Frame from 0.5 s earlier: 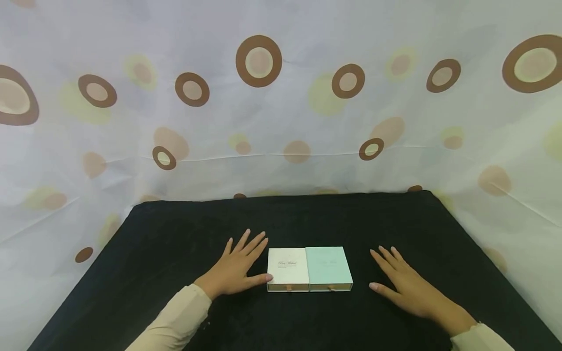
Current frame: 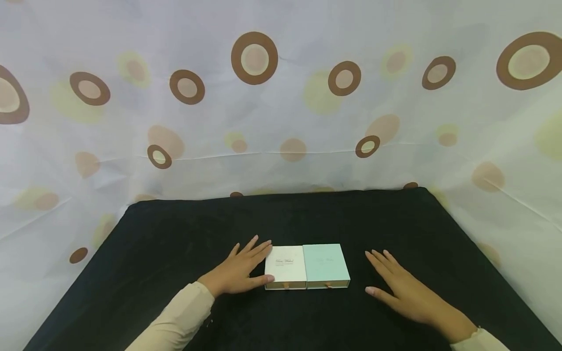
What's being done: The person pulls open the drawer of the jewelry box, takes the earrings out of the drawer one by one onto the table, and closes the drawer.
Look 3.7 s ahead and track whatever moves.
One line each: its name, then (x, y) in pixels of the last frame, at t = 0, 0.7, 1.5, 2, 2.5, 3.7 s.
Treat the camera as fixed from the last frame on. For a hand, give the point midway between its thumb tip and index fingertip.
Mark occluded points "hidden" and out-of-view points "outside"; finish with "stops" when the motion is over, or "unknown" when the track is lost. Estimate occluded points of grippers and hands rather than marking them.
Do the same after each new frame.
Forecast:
right hand: (368, 266) (365, 281) (309, 299) (294, 292) (288, 284) (286, 284)

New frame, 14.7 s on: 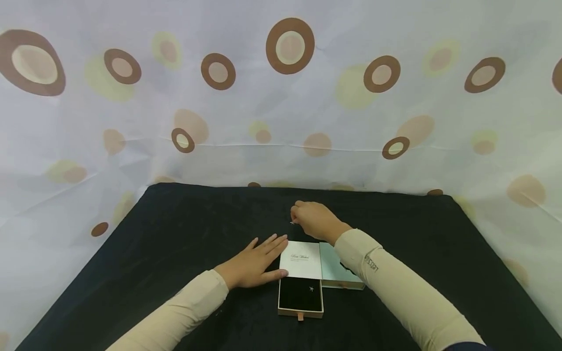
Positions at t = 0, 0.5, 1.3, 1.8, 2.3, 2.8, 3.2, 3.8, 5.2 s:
small silver star earring: (292, 222) (288, 228) (290, 232) stops
right hand: (302, 220) (298, 225) (298, 230) (298, 231) (299, 230) (298, 229) (301, 227) (323, 255) (320, 291)

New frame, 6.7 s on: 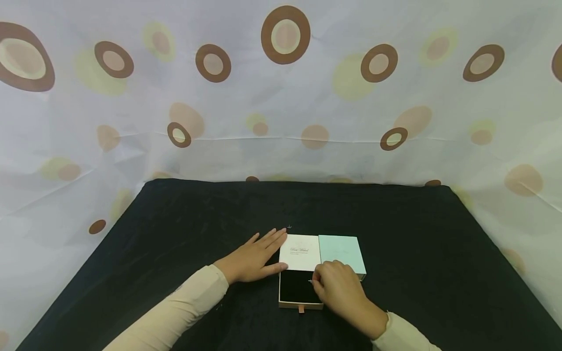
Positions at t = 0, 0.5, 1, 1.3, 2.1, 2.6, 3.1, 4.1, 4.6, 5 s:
small silver star earring: (311, 282) (311, 281) (311, 280) (311, 278) (312, 254) (312, 215) (300, 215) (293, 224) stops
right hand: (321, 279) (320, 279) (320, 278) (320, 278) (322, 253) (321, 216) (308, 211) (301, 222) stops

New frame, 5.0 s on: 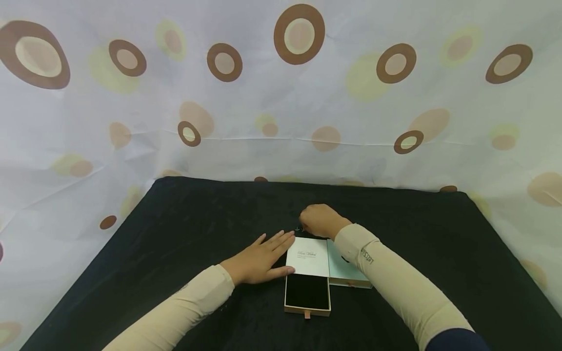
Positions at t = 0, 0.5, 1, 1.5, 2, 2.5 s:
right hand: (311, 227) (312, 227) (314, 224) (332, 255) (322, 317) (312, 314)

